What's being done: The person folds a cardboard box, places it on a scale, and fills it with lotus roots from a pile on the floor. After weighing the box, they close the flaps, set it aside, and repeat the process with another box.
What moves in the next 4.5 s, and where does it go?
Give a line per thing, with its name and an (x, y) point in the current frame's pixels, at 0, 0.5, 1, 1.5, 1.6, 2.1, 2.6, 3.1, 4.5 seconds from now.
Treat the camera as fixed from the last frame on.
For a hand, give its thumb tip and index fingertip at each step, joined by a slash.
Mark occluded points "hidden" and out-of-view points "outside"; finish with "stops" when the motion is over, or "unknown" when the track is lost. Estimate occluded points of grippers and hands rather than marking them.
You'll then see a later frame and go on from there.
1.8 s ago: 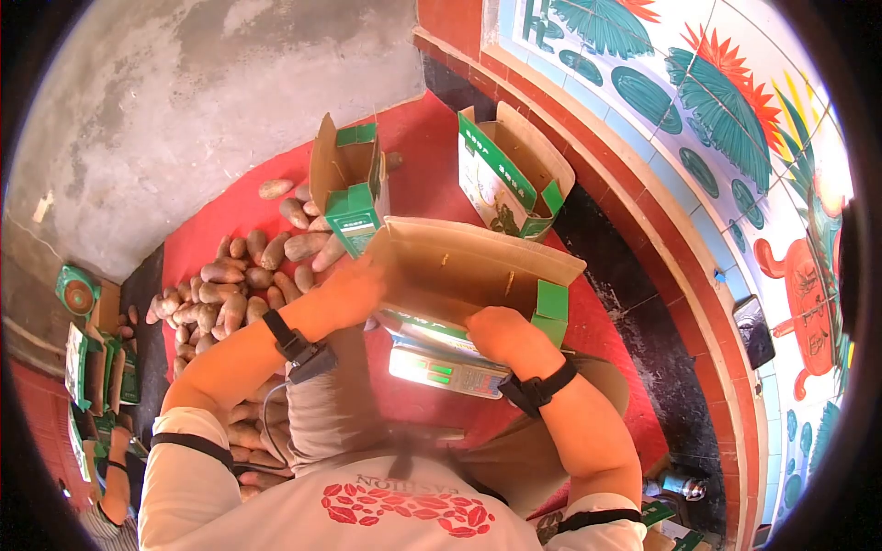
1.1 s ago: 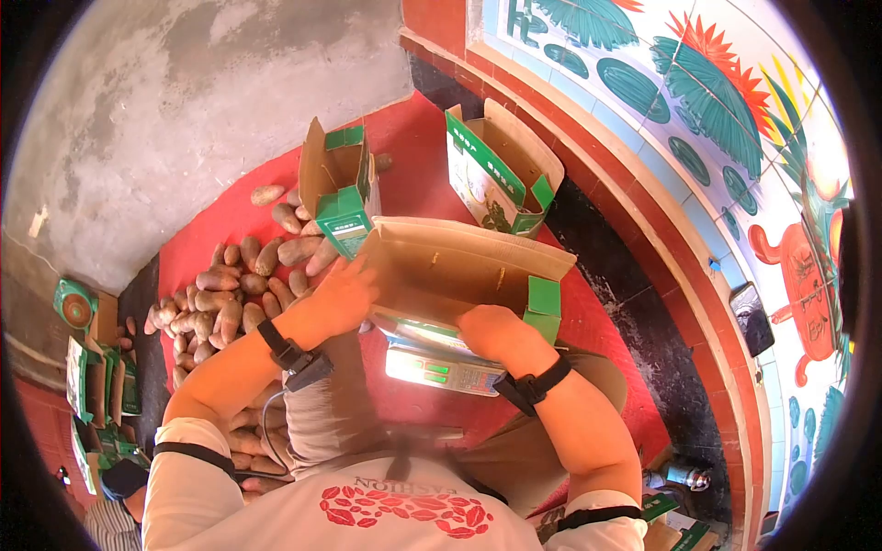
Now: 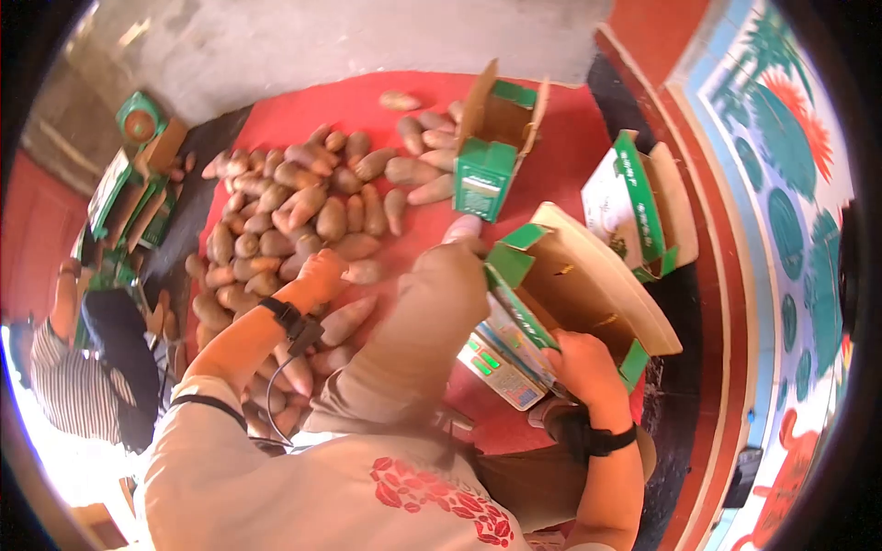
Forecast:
green cardboard box: (572, 303) (559, 295) (566, 288) (566, 296) (569, 298) (581, 305) (593, 309) (593, 312) (584, 304)
plump brown root tuber: (361, 271) (361, 271) (363, 266) (355, 270) (354, 275) (365, 244) (416, 186) (571, 280) hidden
left hand: (345, 283)/(343, 275) (328, 331)/(332, 318) (369, 294)/(374, 275) (369, 287)/(378, 271) (373, 293)/(377, 278) (369, 275)/(379, 248) (414, 212)/(412, 156) (556, 300)/(580, 241) (511, 269)/(524, 256)
right hand: (546, 356)/(554, 344) (550, 347)/(553, 335) (549, 345)/(549, 335) (549, 349)/(549, 332) (552, 346)/(551, 332) (554, 337)/(551, 332) (550, 339)/(550, 333) (546, 350)/(542, 346) (560, 338)/(557, 336)

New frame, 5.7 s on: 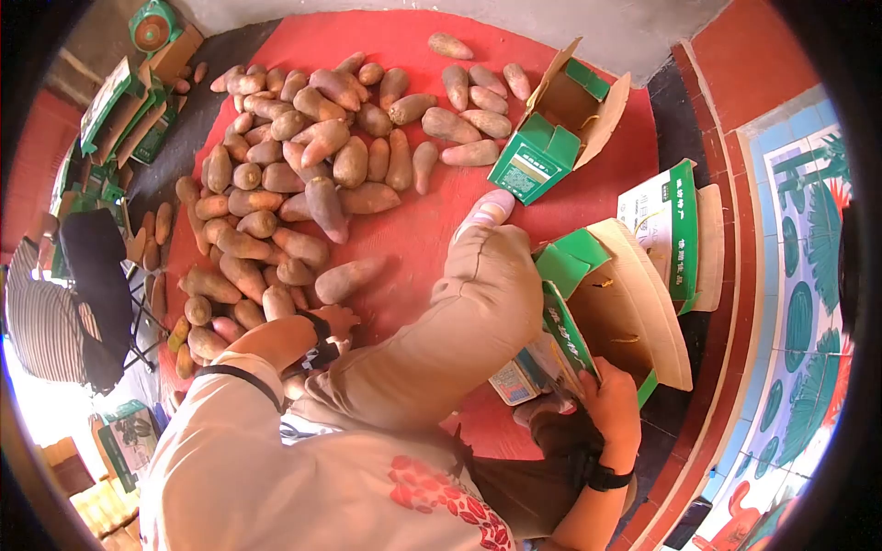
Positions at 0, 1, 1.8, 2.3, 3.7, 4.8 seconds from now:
green cardboard box: (604, 317) (608, 314) (611, 337) (621, 339) (608, 324) (598, 306)
large brown root tuber: (338, 328) (328, 321) (445, 186) (595, 331) hidden hidden
left hand: (344, 341)/(356, 325) (330, 347)/(327, 345) (419, 214)/(404, 161) (588, 339)/(594, 300) (315, 268)/(313, 261) (359, 293)/(372, 264)
right hand: (583, 376)/(588, 368) (585, 376)/(588, 367) (580, 375)/(582, 371) (581, 370)/(584, 368) (589, 371)/(589, 363) (591, 368)/(592, 351)

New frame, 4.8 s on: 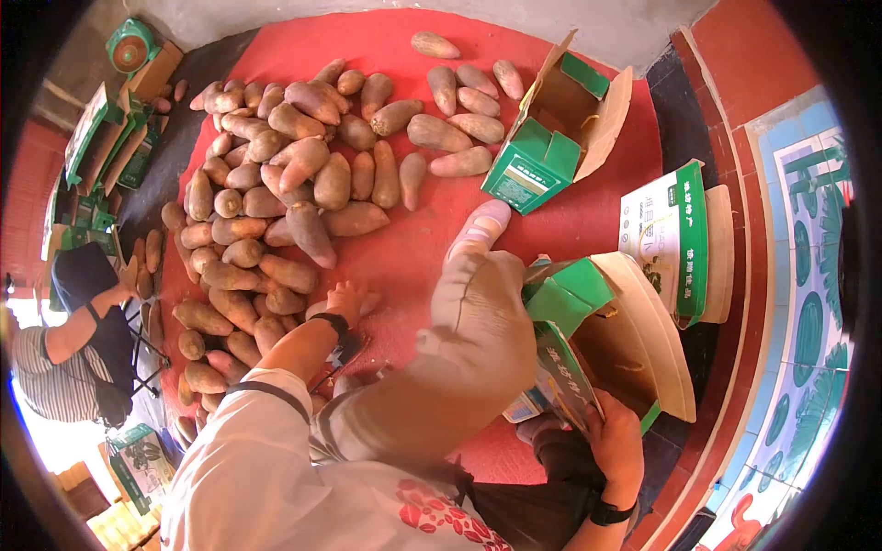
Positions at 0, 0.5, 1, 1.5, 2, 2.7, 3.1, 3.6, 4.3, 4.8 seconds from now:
green cardboard box: (601, 344) (604, 351) (612, 362) (632, 394) (632, 405) (634, 392) (633, 387) (633, 380) (623, 377) (616, 365)
tapered reddish root tuber: (350, 304) (329, 310) (322, 320) (354, 254) (613, 379) (579, 382) (576, 367) hidden hidden hidden
left hand: (351, 319)/(363, 288) (328, 314)/(317, 286) (319, 344)/(310, 328) (328, 293)/(310, 265) (563, 404)/(604, 356) (562, 385)/(573, 359) (560, 375)/(568, 352) (588, 351)/(589, 333) (321, 317)/(323, 306) (287, 348)/(290, 337)
right hand: (591, 411)/(593, 393) (590, 414)/(591, 397) (591, 419)/(585, 404) (592, 456)/(601, 439) (600, 455)/(595, 450) (597, 452)/(596, 449) (606, 445)/(600, 442) (601, 436)/(604, 433) (600, 439)/(606, 437) (609, 434)/(611, 426)

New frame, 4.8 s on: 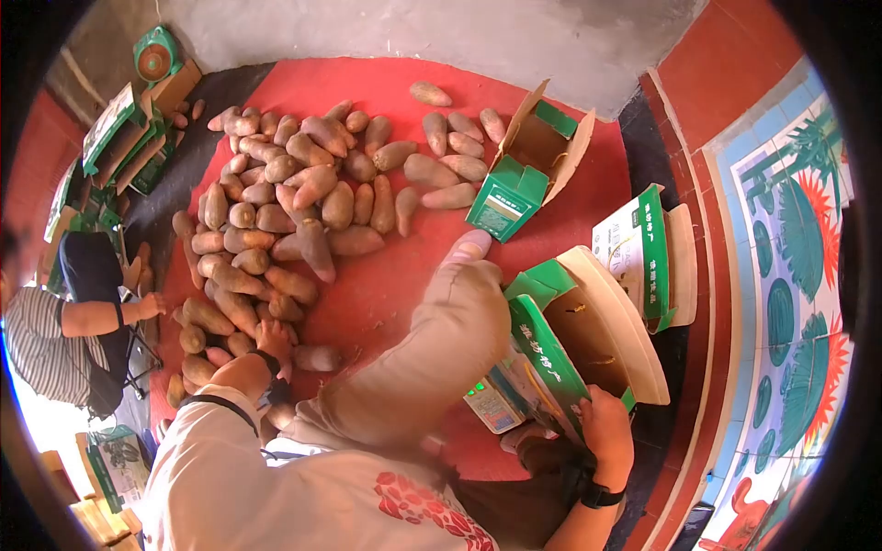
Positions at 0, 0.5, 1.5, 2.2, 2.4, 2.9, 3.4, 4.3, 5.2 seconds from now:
green cardboard box: (582, 342) (580, 339) (592, 357) (605, 367) (600, 358) (584, 351) (580, 342) (577, 336) (587, 364)
thick reddish root tuber: (277, 353) (275, 359) (392, 233) (579, 359) (578, 368) (558, 355) hidden hidden hidden
oblong brown root tuber: (285, 307) (285, 307) hidden hidden hidden hidden hidden (283, 317) (432, 212)
left hand: (283, 353)/(287, 344) (264, 364)/(269, 337) (371, 255)/(360, 198) (566, 363)/(569, 318) (574, 376)/(570, 337) (533, 297)/(545, 273) (286, 302)/(286, 292) (292, 332)/(289, 305) (431, 253)/(440, 199)
right hand: (583, 404)/(585, 398) (585, 397)/(587, 389) (575, 409)/(572, 407) (569, 413)/(567, 409) (572, 413)/(570, 408) (577, 407)/(576, 402) (575, 401)/(580, 397) (583, 392)/(584, 384) (557, 420)/(557, 414)

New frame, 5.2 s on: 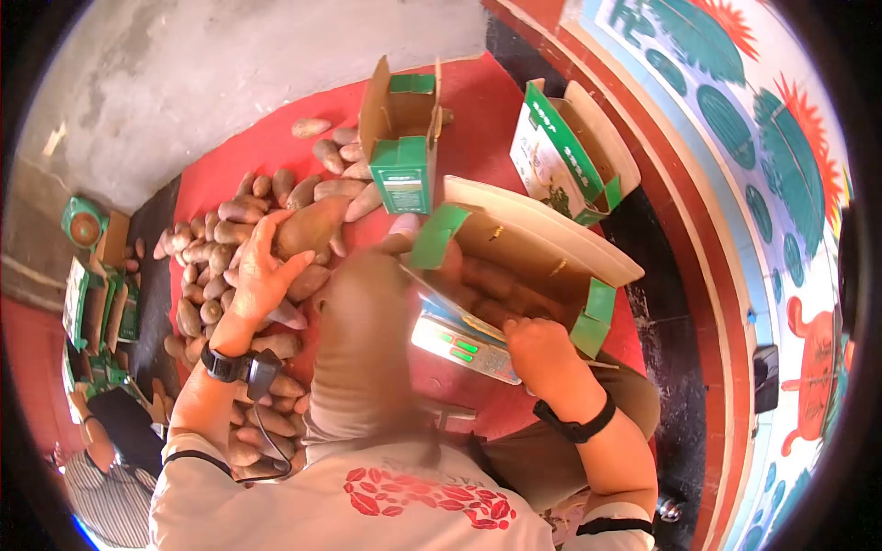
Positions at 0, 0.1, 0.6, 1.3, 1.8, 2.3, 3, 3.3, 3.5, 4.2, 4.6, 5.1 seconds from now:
green cardboard box: (517, 275) (523, 275) (536, 278) (494, 261) (482, 255) (486, 251) (501, 259) (516, 270) (528, 276) (550, 283) (539, 279) (511, 274)
oblong brown root tuber: (311, 226) (347, 219) (521, 298) stops
purplish root tuber: (318, 398) (318, 398) (318, 398) (318, 398) (326, 391) (328, 398) (312, 358) (291, 292) (281, 234) (511, 286) (491, 304) (491, 304)
left hand: (307, 258)/(292, 215) (346, 257)/(335, 202) (499, 282)/(510, 248) (294, 370)/(292, 362) (334, 399)/(338, 389) (344, 415)/(348, 395) (318, 369)/(306, 342) (287, 309)/(269, 281) (275, 253)/(253, 222) (513, 286)/(517, 252) (468, 260)/(483, 234) (421, 253)/(426, 222)
right hand: (517, 344)/(515, 338) (514, 346)/(513, 343) (522, 347)/(517, 339) (502, 333)/(510, 325) (494, 325)/(496, 315) (498, 323)/(497, 310) (500, 329)/(506, 315) (524, 303)/(540, 307) (563, 289)/(575, 297) (576, 293)/(588, 296) (567, 294)/(576, 290) (532, 301)/(539, 292)

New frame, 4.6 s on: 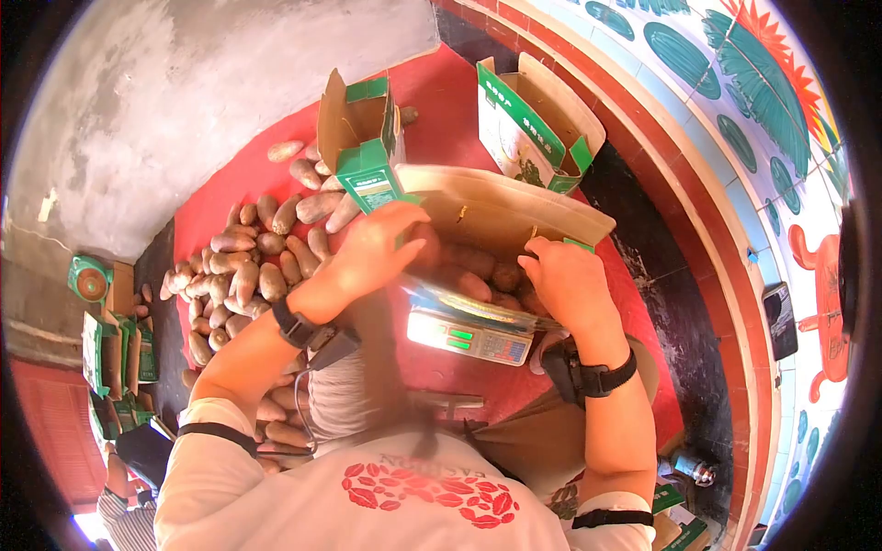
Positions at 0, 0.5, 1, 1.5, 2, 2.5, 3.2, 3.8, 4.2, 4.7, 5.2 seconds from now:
green cardboard box: (493, 251) (459, 251) (440, 241) (446, 240) (458, 245) (454, 245) (438, 241) (438, 238) (438, 235) (453, 239) (481, 251)
orange-brown root tuber: (277, 360) (277, 360) (277, 360) (277, 360) (278, 362) (279, 364) (279, 360) (286, 364) (314, 358) (337, 347) hidden
left hand: (416, 244)/(426, 217) (368, 246)/(366, 216) (374, 252)/(366, 221) (372, 254)/(364, 223) (272, 246)/(265, 226) (277, 369)/(273, 361) (298, 385)/(290, 354) (296, 361)/(297, 352) (319, 369)/(307, 344) (339, 359)/(326, 329) (328, 361)/(329, 342)
right hand: (524, 261)/(535, 256) (491, 274)/(499, 265) (448, 305)/(447, 289) (455, 303)/(455, 289) (455, 300)/(463, 290) (452, 301)/(460, 290) (454, 302)/(451, 289) (455, 301)/(447, 287) (453, 300)/(445, 286) (450, 308)/(442, 274) (515, 277)/(520, 271)

